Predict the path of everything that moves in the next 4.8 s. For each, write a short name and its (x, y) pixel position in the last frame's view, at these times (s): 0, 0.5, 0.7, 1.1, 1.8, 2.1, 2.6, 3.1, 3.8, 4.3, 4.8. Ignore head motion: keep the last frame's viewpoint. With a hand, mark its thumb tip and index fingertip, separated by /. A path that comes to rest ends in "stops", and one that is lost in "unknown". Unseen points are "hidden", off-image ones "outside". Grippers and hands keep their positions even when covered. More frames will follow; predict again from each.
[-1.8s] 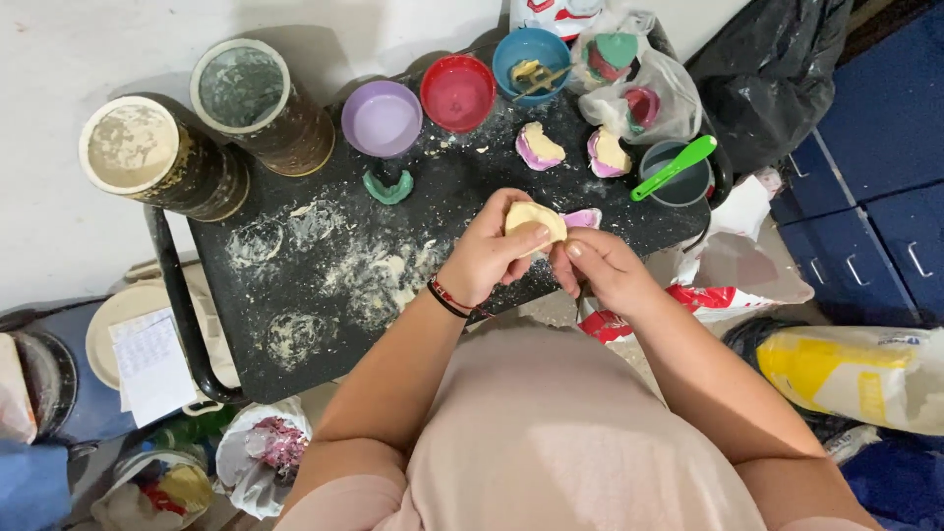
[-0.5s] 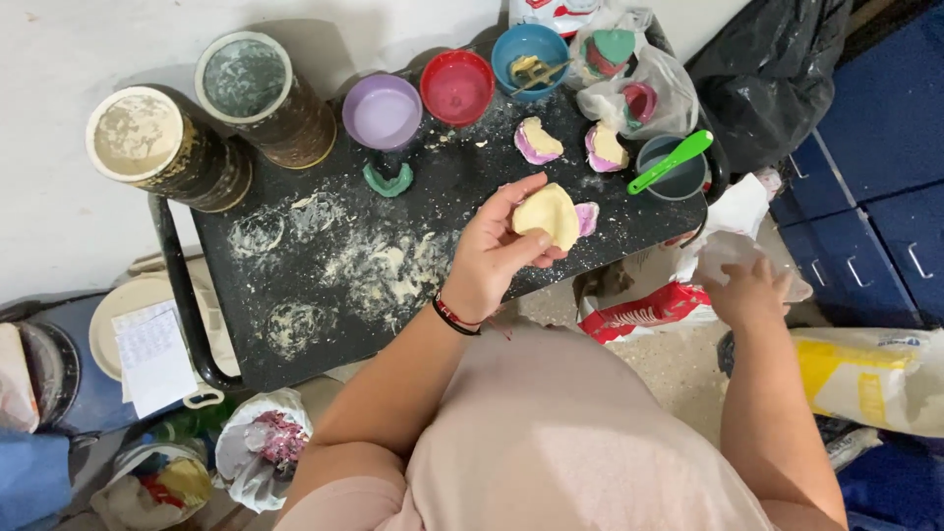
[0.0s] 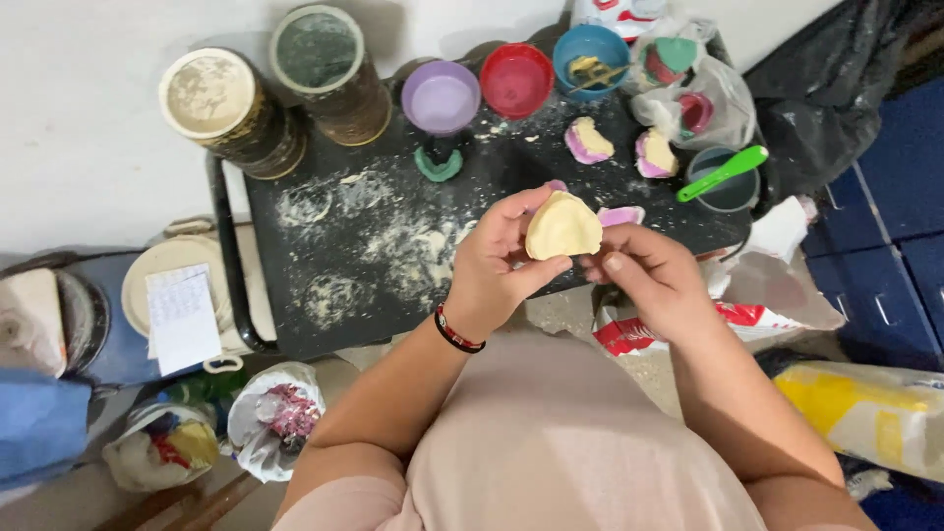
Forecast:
rounded yellow plaster dental cast: (562, 227) (458, 339) (455, 426) outside outside outside outside outside hidden hidden hidden
left hand: (568, 263)/(547, 186) (493, 337)/(446, 279) (493, 402)/(433, 363) outside outside outside outside outside (519, 403)/(497, 376) (577, 180)/(594, 146) (569, 166)/(593, 100)
right hand: (605, 257)/(585, 247) (508, 297)/(508, 327) (496, 353)/(501, 373) (494, 446)/(456, 435) outside outside outside outside (661, 336)/(666, 334) (630, 261)/(634, 260) (604, 240)/(602, 241)

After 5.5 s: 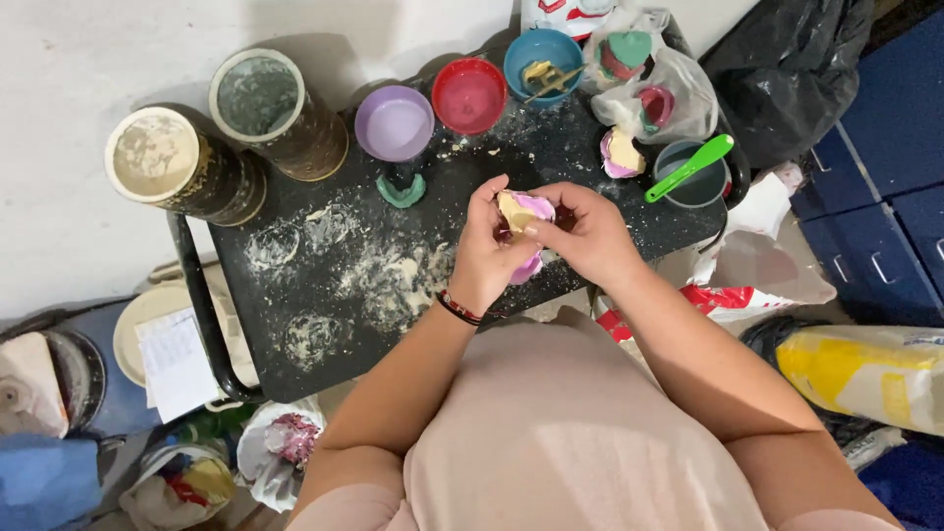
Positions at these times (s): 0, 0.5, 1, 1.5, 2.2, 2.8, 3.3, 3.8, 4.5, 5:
U-shaped yellow plaster dental cast: (516, 214) (517, 237) (530, 242) (520, 219) (551, 230) (522, 233) (525, 233) (530, 239) (522, 243) (511, 230)
pink dental impression mold: (535, 208) (535, 227) (541, 232) (536, 214) (564, 219) (528, 221) (540, 223) (537, 218) (524, 222) (517, 211)
metal dental impression tray: hidden hidden hidden hidden (591, 221) (512, 216) hidden hidden hidden hidden
left hand: (540, 243)/(503, 184) (548, 262)/(515, 193) (562, 262)/(533, 202) (547, 238)/(520, 192) (560, 228)/(545, 196) (527, 225)/(516, 203) (509, 207)/(516, 201) (510, 208)/(513, 206) (510, 218)/(506, 214) (489, 205)/(485, 199)
right hand: (524, 224)/(526, 194) (533, 246)/(534, 215) (553, 237)/(541, 220) (663, 240)/(661, 237) (606, 225)/(594, 205) (532, 228)/(532, 222) (533, 258)/(536, 216) (537, 235)/(531, 218) (538, 242)/(528, 212) (571, 226)/(550, 219)

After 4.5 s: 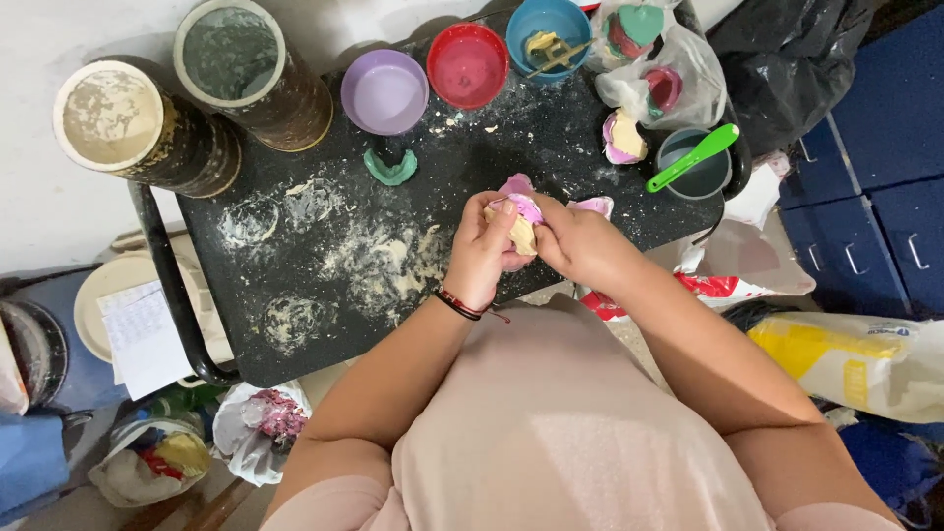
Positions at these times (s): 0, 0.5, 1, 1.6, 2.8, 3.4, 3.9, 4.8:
U-shaped yellow plaster dental cast: (519, 230) (509, 217) (510, 216) (508, 222) (466, 241) (451, 232) (483, 232) (501, 235)
pink dental impression mold: (522, 208) (517, 196) (521, 204) (517, 209) (482, 232) (468, 220) (501, 223) (544, 169)
metal dental impression tray: hidden hidden hidden (533, 210) (556, 145) (553, 170) stops
left hand: (509, 203)/(503, 198) (489, 190)/(483, 182) (552, 227)/(511, 179) (549, 236)/(515, 188) (508, 255)/(467, 188) (487, 238)/(449, 182) (507, 241)/(490, 197) (526, 262)/(502, 183)
right hand: (536, 230)/(527, 197) (571, 214)/(550, 206) (549, 213)/(532, 196) (547, 214)/(532, 202) (580, 143)/(580, 153) (573, 169)/(570, 159) (508, 263)/(509, 225) (568, 179)/(551, 165)

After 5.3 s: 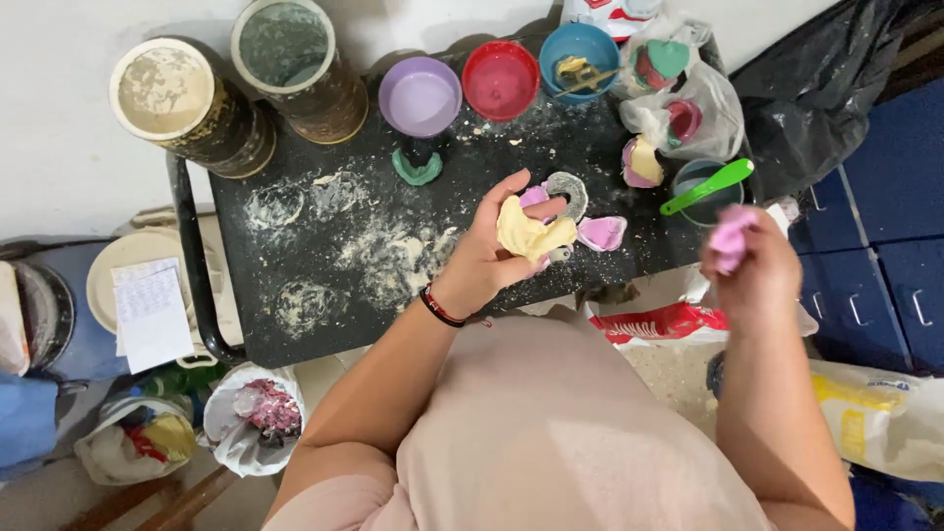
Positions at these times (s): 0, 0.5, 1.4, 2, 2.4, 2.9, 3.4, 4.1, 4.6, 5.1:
U-shaped yellow plaster dental cast: (529, 235) (569, 235) (578, 251) (575, 261) (584, 235) (606, 235) (583, 261) (556, 285) (645, 301) (594, 389)
left hand: (543, 261)/(529, 180) (577, 265)/(575, 177) (588, 300)/(628, 204) (583, 298)/(636, 211) (590, 276)/(626, 181) (605, 269)/(600, 172) (606, 305)/(572, 215) (538, 258)/(545, 251) (622, 297)/(630, 283) (583, 434)/(575, 385)
right hand: (736, 240)/(726, 221) (767, 291)/(769, 284) (573, 247)/(601, 282) (568, 271)/(585, 304) (693, 277)/(688, 296) (717, 293)/(718, 295) (620, 248)/(624, 269) (628, 279)/(608, 300) (802, 278)/(793, 290) (621, 334)/(609, 357)

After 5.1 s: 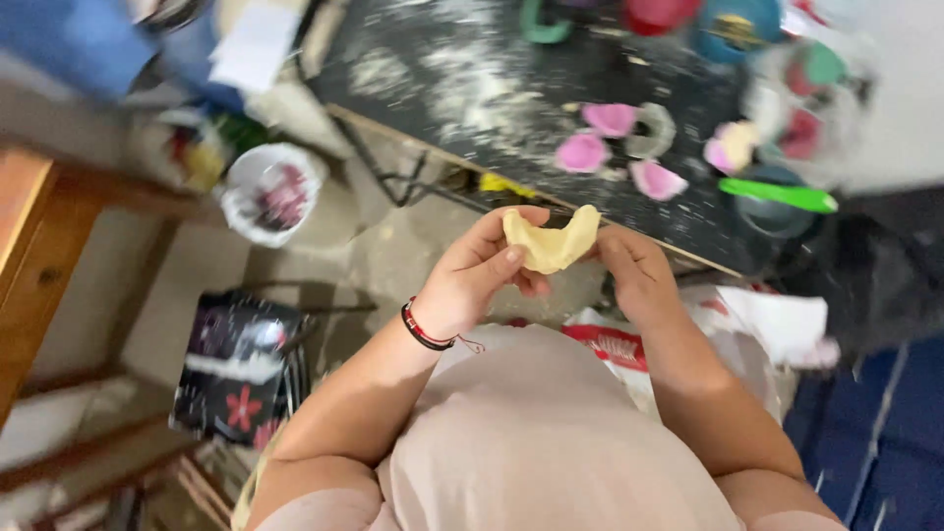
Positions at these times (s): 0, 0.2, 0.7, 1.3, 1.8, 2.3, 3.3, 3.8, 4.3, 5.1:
U-shaped yellow plaster dental cast: (552, 248) (428, 284) outside outside outside hidden hidden hidden hidden hidden
left hand: (519, 251)/(540, 218) (391, 300)/(408, 259) outside outside outside outside (137, 454)/(135, 437) (395, 278)/(403, 255) (556, 112)/(569, 91) (504, 32)/(514, 37)
right hand: (605, 232)/(582, 250) (476, 256)/(456, 289) outside outside outside outside/(127, 521) (384, 355)/(378, 340) (585, 312)/(591, 296) (616, 173)/(620, 159) (594, 53)/(630, 26)

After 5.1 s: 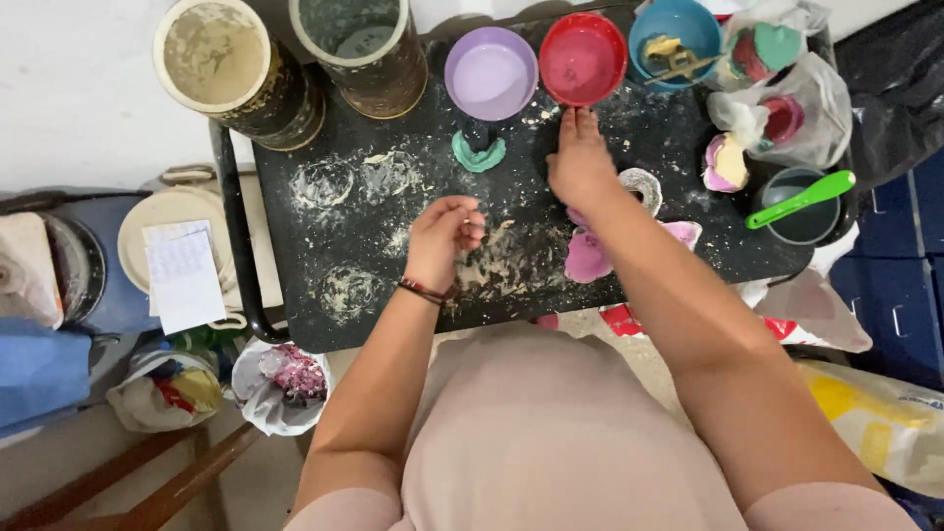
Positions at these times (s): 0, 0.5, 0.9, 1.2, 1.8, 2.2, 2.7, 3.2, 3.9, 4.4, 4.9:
left hand: (463, 209)/(474, 205) (465, 255)/(479, 257) (450, 277)/(466, 278) (424, 303)/(440, 304) (433, 324)/(451, 325) (449, 338)/(465, 339) (469, 308)/(506, 317) (473, 326)/(488, 332) (838, 289)/(804, 300) (923, 318)/(875, 328) (677, 283)/(692, 249)
right hand: (551, 160)/(571, 115) (519, 147)/(530, 99) (530, 201)/(526, 162) (523, 174)/(534, 131) (533, 155)/(538, 114) (485, 229)/(489, 189) (487, 219)/(468, 208) (499, 333)/(479, 342) (848, 415)/(824, 405) (890, 371)/(895, 318) (750, 297)/(751, 281)

